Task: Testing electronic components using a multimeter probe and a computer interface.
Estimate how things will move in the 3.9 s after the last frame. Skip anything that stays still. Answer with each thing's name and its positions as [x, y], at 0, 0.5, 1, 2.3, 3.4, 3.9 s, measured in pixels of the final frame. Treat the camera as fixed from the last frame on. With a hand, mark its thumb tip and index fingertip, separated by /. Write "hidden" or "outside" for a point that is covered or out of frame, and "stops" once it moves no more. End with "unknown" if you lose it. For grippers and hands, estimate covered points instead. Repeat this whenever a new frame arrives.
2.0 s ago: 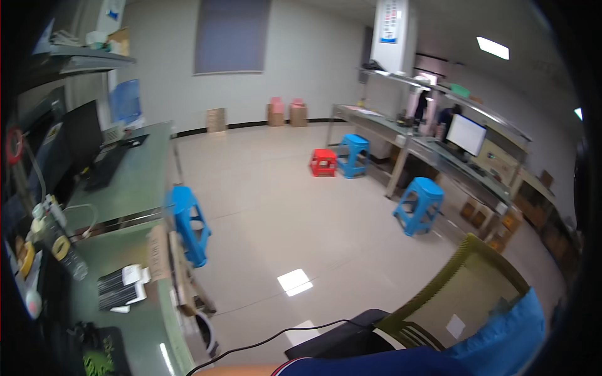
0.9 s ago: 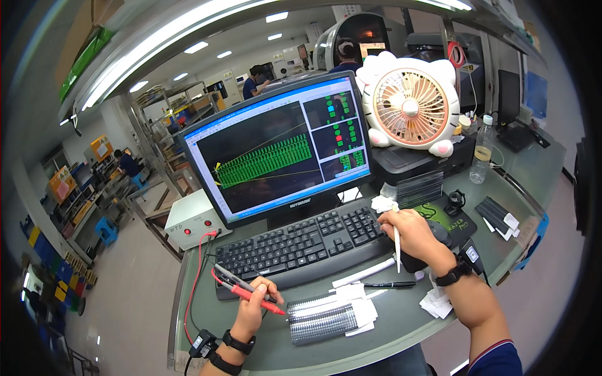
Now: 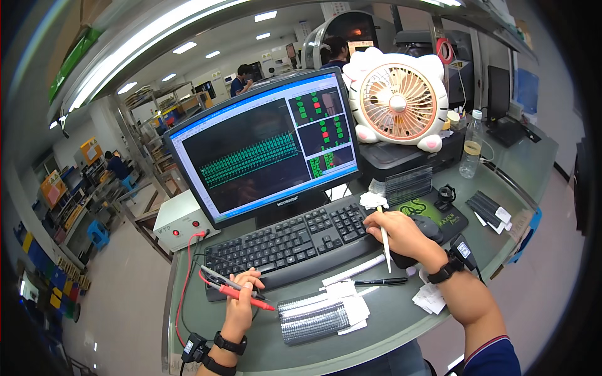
red multimeter probe: [246, 298] [260, 310] [265, 302] [232, 284] [266, 308] [278, 316]
gray multimeter probe: [233, 285] [251, 291] [262, 286] [225, 276] [260, 293] [273, 301]
white needle tool with yellow collar: [385, 241] [396, 250] [354, 309] [373, 314] [420, 229] [421, 232]
black flexible circuit panel with white label: [313, 317] [313, 317] [320, 316] [315, 324] [331, 334] [331, 334]
black computer mouse: [424, 227] [424, 227] [424, 227] [424, 227] [412, 219] [411, 221]
left hand: [246, 283]/[260, 288] [260, 289]/[278, 301] [274, 287]/[286, 304] [240, 272]/[250, 270] [286, 310]/[283, 302] [296, 322]/[295, 314]
right hand: [371, 231]/[370, 223] [370, 241]/[372, 242] [336, 315]/[335, 296] [356, 347]/[353, 311] [408, 230]/[407, 210] [409, 231]/[408, 210]

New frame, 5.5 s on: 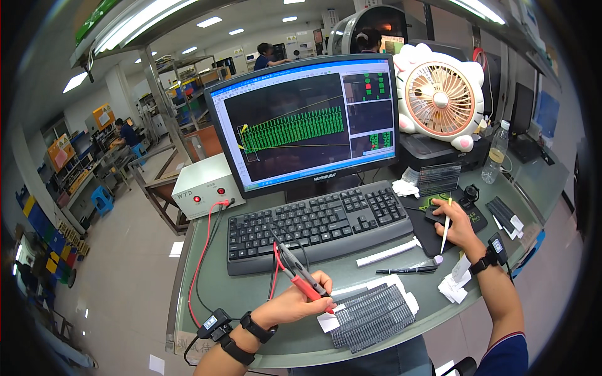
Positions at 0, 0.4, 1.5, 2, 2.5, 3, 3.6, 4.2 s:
red multimeter probe: [311, 294] [315, 293] [295, 292] [306, 302] [307, 304] [311, 305] [309, 298] [308, 298]
gray multimeter probe: [305, 274] [308, 271] [374, 286] [373, 293] [375, 291] [372, 292] [373, 290] [386, 306]
white needle tool with yellow collar: [446, 228] [454, 227] [388, 293] [385, 301] [383, 300] [383, 305] [382, 302] [389, 313]
left hand: [334, 302]/[328, 294] [336, 302]/[331, 296] [320, 300]/[312, 293] [330, 308]/[322, 304] [329, 311]/[320, 305] [331, 313]/[321, 306] [330, 309]/[317, 300] [330, 307]/[316, 300]
right hand: [439, 228]/[438, 215] [434, 211]/[430, 207] [357, 302]/[363, 299] [355, 311]/[360, 304] [354, 310]/[359, 303] [353, 310]/[358, 308] [353, 309]/[359, 301] [362, 325]/[368, 315]

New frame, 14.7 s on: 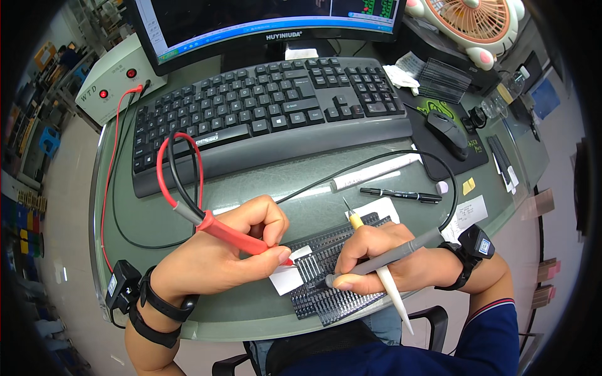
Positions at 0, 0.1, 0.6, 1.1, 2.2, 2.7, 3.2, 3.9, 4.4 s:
red multimeter probe: [245, 242] [245, 243] [245, 237] [256, 239] [235, 255] [213, 239] [235, 237] stops
gray multimeter probe: [379, 261] [379, 262] [376, 251] [270, 204] [237, 221] [224, 218] [247, 212] stops
white needle tool with yellow collar: [384, 273] [383, 273] [388, 264] [322, 249] [383, 221] [397, 244] [368, 263] [371, 267] [372, 272]
white paint marker: [374, 170] [374, 170] [374, 170] [374, 170] [358, 177] [373, 204] [357, 229] [362, 239] [363, 247]
left hand: [285, 260]/[264, 244] [285, 261]/[264, 245] [282, 256]/[262, 237] [290, 249]/[294, 220] [273, 256]/[306, 282] [246, 234]/[253, 278] [265, 237]/[265, 272] [269, 237]/[267, 272] [270, 238]/[266, 271]
right hand: [336, 293]/[348, 270] [336, 294]/[348, 272] [336, 285]/[347, 264] [280, 249]/[290, 216] [326, 225]/[336, 191] [336, 240]/[349, 224] [317, 268]/[334, 249] [320, 277]/[334, 258] [323, 287]/[338, 268]

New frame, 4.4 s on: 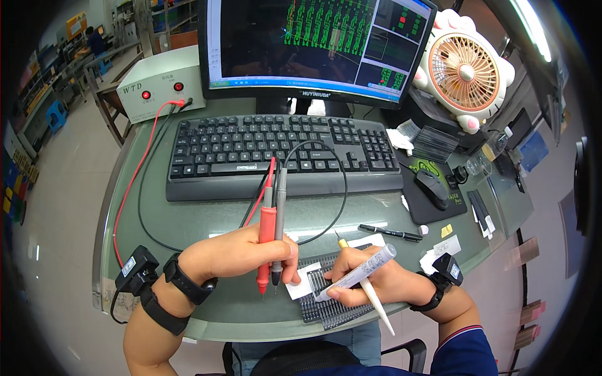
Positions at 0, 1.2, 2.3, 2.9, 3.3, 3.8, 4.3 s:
red multimeter probe: [266, 249] [236, 241] [282, 271] [282, 272] [274, 274] stops
gray multimeter probe: [279, 228] [218, 210] [298, 246] [297, 249] [288, 251] stops
white needle tool with yellow collar: [368, 286] [427, 249] [405, 258] [397, 256] [394, 256] [395, 258] [394, 267]
white paint marker: [357, 273] [408, 203] [391, 239] [382, 238] [376, 237] [376, 241] [374, 252]
black flexible circuit panel with white label: [341, 291] [358, 225] [340, 281] stops
left hand: [294, 250]/[284, 279] [217, 180]/[258, 222] [313, 281]/[289, 286] [311, 285]/[290, 288] [306, 287]/[284, 289] [309, 286]/[281, 288] [308, 287]/[288, 289]
right hand: [328, 297]/[340, 283] [387, 197]/[389, 199] [367, 246]/[381, 241] [356, 247]/[374, 238] [355, 246]/[371, 239] [355, 251]/[371, 243] [353, 267]/[369, 258]

